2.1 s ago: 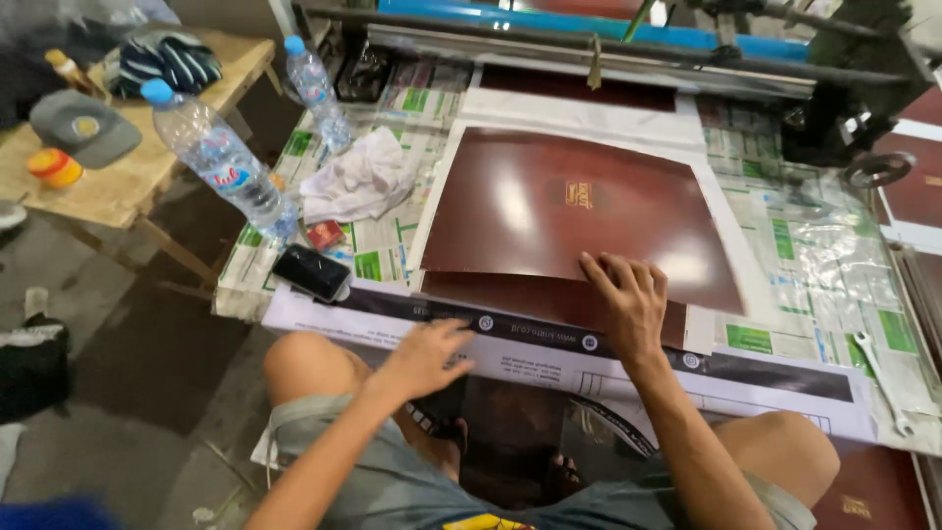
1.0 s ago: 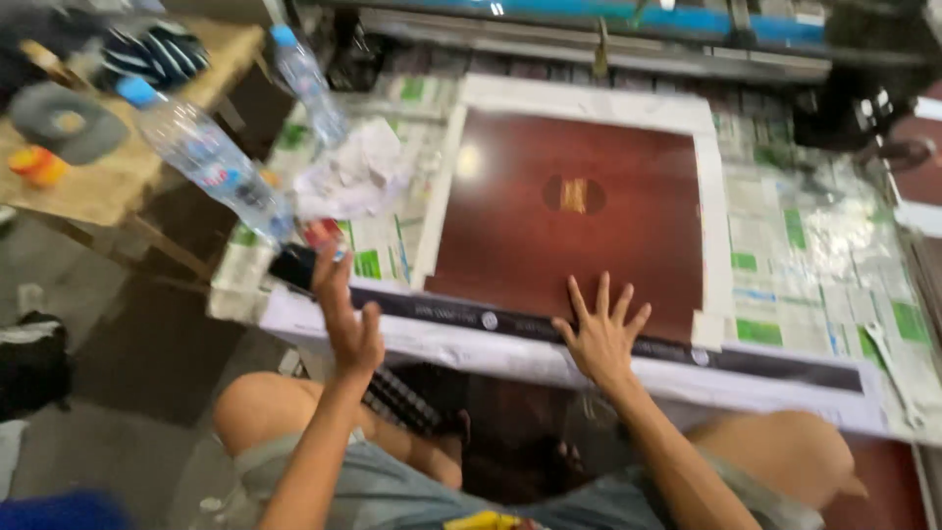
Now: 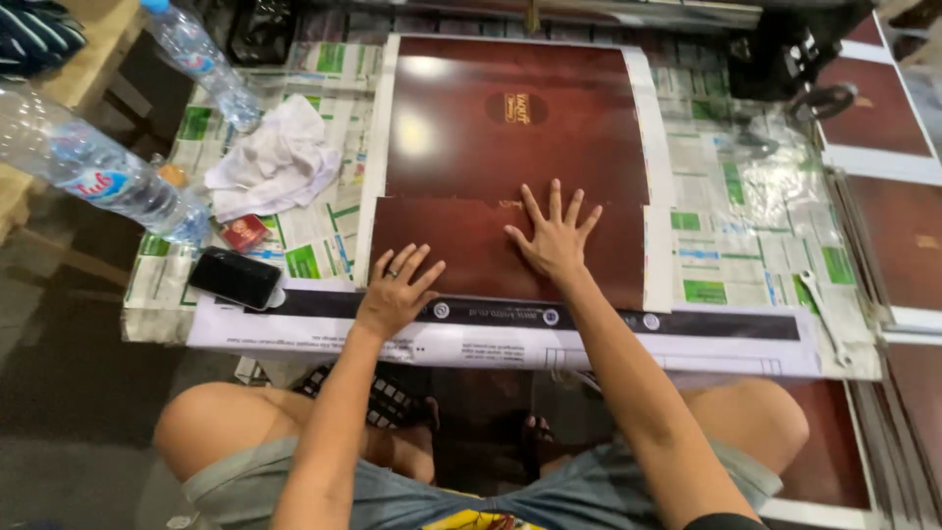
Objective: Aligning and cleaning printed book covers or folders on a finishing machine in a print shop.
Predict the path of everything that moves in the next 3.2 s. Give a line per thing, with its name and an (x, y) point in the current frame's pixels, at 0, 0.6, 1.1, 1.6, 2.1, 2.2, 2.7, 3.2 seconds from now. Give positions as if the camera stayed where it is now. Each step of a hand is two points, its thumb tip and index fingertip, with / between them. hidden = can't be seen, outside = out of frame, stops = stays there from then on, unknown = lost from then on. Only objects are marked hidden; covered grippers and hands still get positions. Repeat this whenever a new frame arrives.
maroon printed cover sheet: (517, 112) (511, 73) (499, 40) (486, 24) stops
maroon printed cover sheet: (508, 250) (508, 250) (508, 250) (508, 250) (509, 169) (508, 168) (513, 143) (517, 99)
left hand: (437, 295)/(441, 263) (435, 298)/(441, 268) (436, 297)/(439, 267) (435, 296)/(437, 265) (436, 308)/(440, 287) (436, 310)/(433, 286) (424, 310)/(430, 281) (426, 308)/(427, 279)
right hand: (506, 231)/(526, 187) (503, 194)/(526, 150) (499, 158)/(521, 116) (495, 293)/(510, 232) (534, 269)/(515, 238) (526, 284)/(509, 247) (497, 273)/(516, 228) (498, 225)/(518, 178)

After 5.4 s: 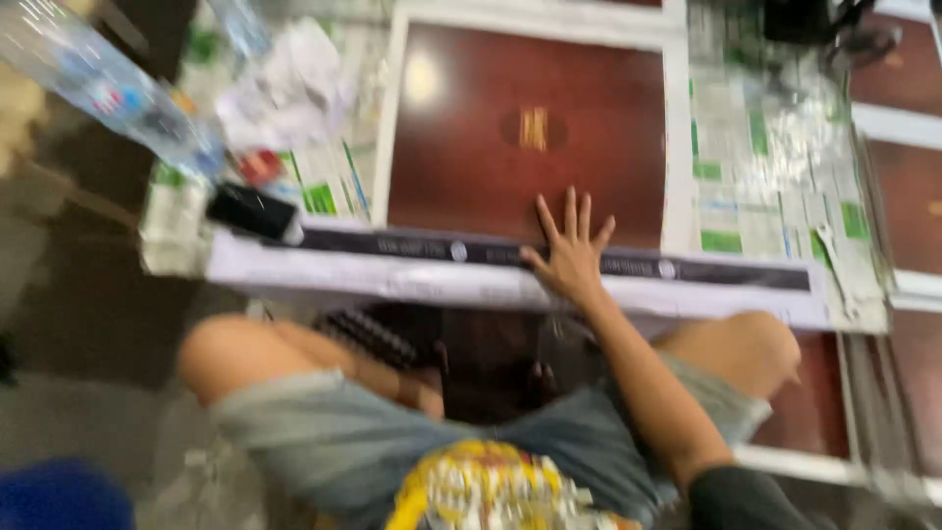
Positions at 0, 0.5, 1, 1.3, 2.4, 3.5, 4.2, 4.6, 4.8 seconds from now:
maroon printed cover sheet: (534, 131) (540, 147) (555, 119) (547, 78) outside outside stops
maroon printed cover sheet: hidden hidden hidden (509, 215) (509, 215) (520, 121) (527, 36) outside outside
right hand: (517, 246)/(538, 194) (532, 256)/(535, 214) (543, 233)/(532, 194) (559, 208)/(544, 179) (518, 132)/(540, 82) (549, 209)/(527, 181) (507, 178)/(525, 127) (508, 136)/(525, 84) (509, 118)/(527, 67)

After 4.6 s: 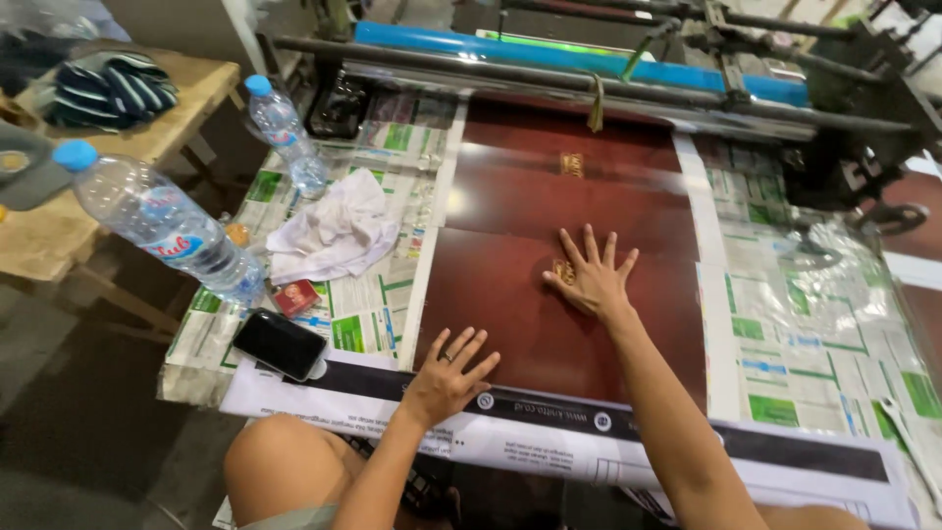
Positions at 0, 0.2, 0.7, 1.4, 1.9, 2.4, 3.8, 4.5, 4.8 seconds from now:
maroon printed cover sheet: (571, 166) (571, 152) (576, 147) (576, 147) (576, 147) (576, 147) (576, 147) hidden hidden
maroon printed cover sheet: (561, 302) (561, 302) (561, 302) (572, 293) (573, 249) (571, 181) outside stops
maroon printed cover sheet: hidden hidden hidden hidden hidden (556, 314) (558, 298) (575, 265) (575, 243)
left hand: (487, 385)/(494, 354) (488, 384)/(496, 352) (489, 392)/(496, 359) (492, 437)/(495, 394) (487, 402)/(496, 362) (485, 388)/(492, 354) (472, 391)/(482, 362) (496, 418)/(505, 392) (500, 402)/(506, 361)
right hand: (543, 276)/(562, 229) (545, 259)/(564, 214) (540, 336)/(558, 278) (578, 386)/(561, 356) (538, 367)/(560, 320) (544, 302)/(565, 256) (546, 411)/(549, 365) (544, 396)/(561, 352) (548, 370)/(568, 327)

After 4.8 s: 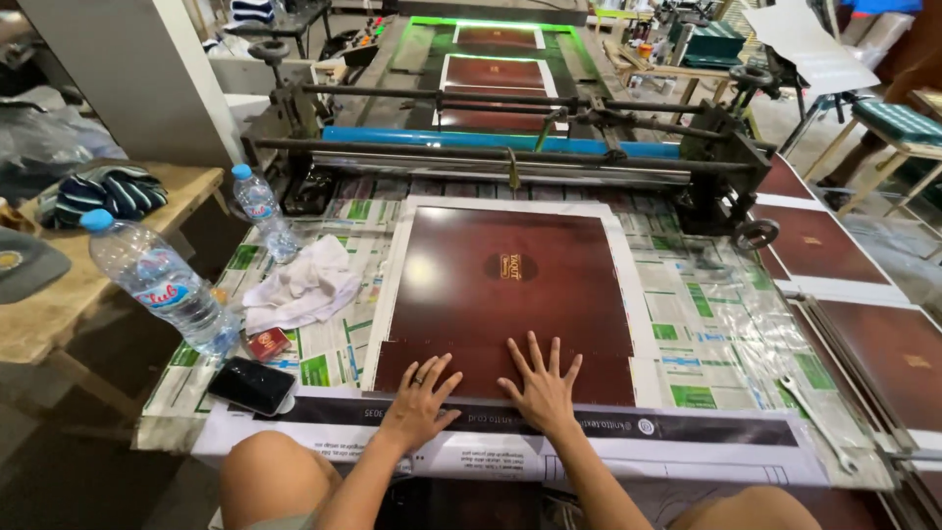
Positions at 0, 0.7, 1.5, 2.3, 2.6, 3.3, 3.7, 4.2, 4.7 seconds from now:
maroon printed cover sheet: (511, 268) (503, 212) (501, 188) (501, 188) hidden hidden hidden hidden hidden
maroon printed cover sheet: (493, 374) (493, 374) (493, 374) (512, 280) (514, 274) (505, 212) (501, 199) (494, 184) (494, 184)
left hand: (458, 410)/(460, 371) (450, 390)/(452, 356) (451, 395)/(451, 362) (459, 420)/(458, 391) (447, 403)/(448, 375) (449, 395)/(445, 364) (448, 399)/(443, 368) (446, 396)/(443, 365) (449, 398)/(448, 372)
right hand: (500, 379)/(512, 338) (497, 311)/(508, 273) (488, 309)/(501, 268) (502, 385)/(498, 348) (491, 397)/(507, 353) (495, 313)/(510, 277) (493, 299)/(507, 265) (489, 308)/(505, 268) (522, 338)/(500, 321)

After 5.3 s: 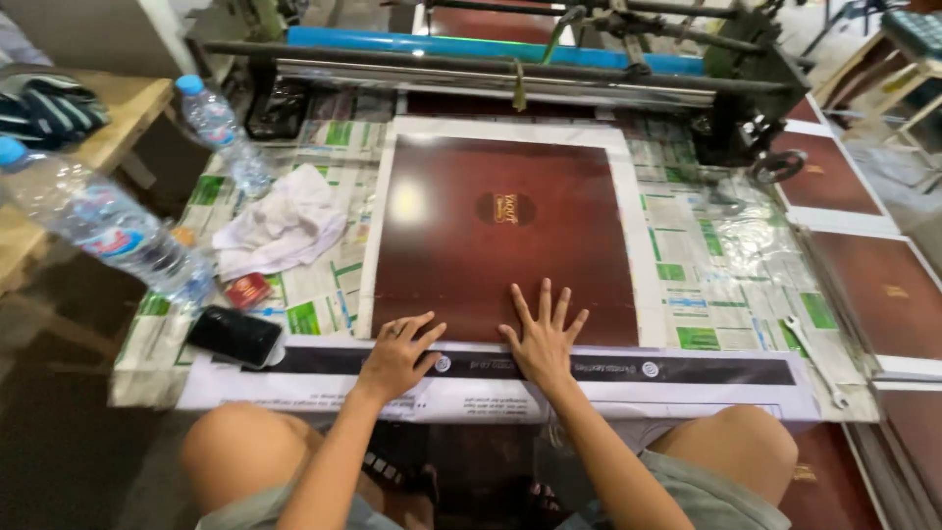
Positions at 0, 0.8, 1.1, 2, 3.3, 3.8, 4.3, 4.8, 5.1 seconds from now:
maroon printed cover sheet: (506, 209) (505, 142) (506, 124) (504, 123) hidden hidden hidden hidden hidden
maroon printed cover sheet: (509, 255) (509, 255) (509, 255) (508, 224) (506, 129) (509, 119) (509, 119) hidden hidden
maroon printed cover sheet: hidden hidden hidden (506, 241) (506, 241) (506, 241) (506, 241) (503, 227) (508, 198)
left hand: (440, 355)/(443, 323) (442, 346)/(443, 316) (436, 344)/(440, 316) (444, 363)/(437, 332) (428, 337)/(436, 307) (432, 338)/(437, 308) (434, 342)/(439, 320) (437, 374)/(431, 334) (442, 374)/(431, 329)
right hand: (503, 327)/(517, 286) (503, 238)/(519, 204) (501, 217)/(520, 183) (498, 347)/(508, 303) (490, 222)/(510, 187) (489, 288)/(507, 239) (531, 326)/(508, 299) (494, 343)/(503, 302) (486, 315)/(501, 271)

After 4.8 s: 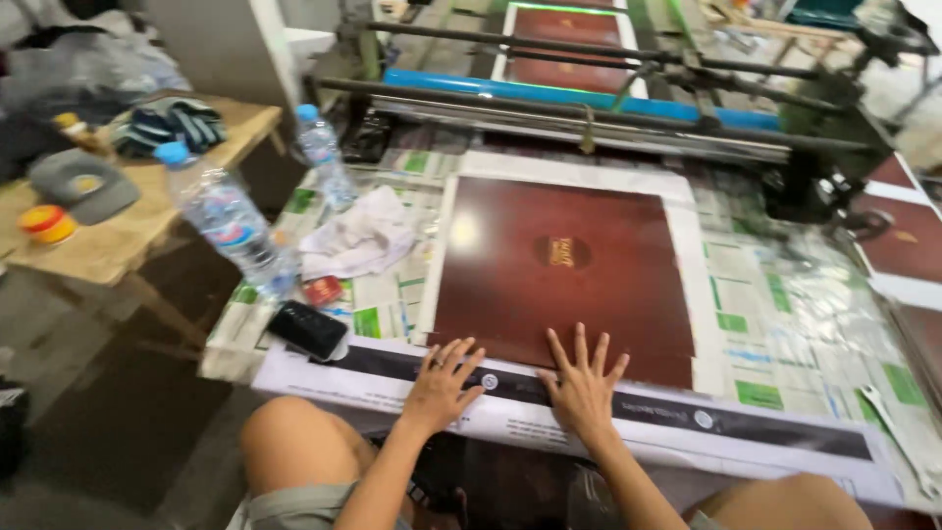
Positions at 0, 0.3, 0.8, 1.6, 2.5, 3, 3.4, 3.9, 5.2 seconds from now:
maroon printed cover sheet: (561, 253) (568, 228) (573, 175) (584, 171) (584, 171) hidden hidden hidden hidden
maroon printed cover sheet: hidden hidden (562, 277) (562, 277) (595, 257) (592, 233) (579, 199) (584, 178) (588, 160)
maroon printed cover sheet: hidden hidden hidden hidden hidden hidden (566, 302) (566, 302) (576, 256)
left hand: (482, 388)/(481, 348) (487, 388)/(481, 343) (470, 347)/(478, 326) (471, 355)/(478, 327) (494, 376)/(497, 348) (502, 365)/(511, 335) (503, 363)/(508, 331) (505, 363)/(510, 330) (502, 377)/(508, 344)
right hand: (541, 367)/(554, 327) (536, 339)/(555, 297) (545, 274)/(563, 240) (532, 300)/(560, 258) (553, 354)/(558, 321) (545, 339)/(568, 299) (558, 296)/(575, 260) (558, 267)/(579, 234) (546, 367)/(566, 326)

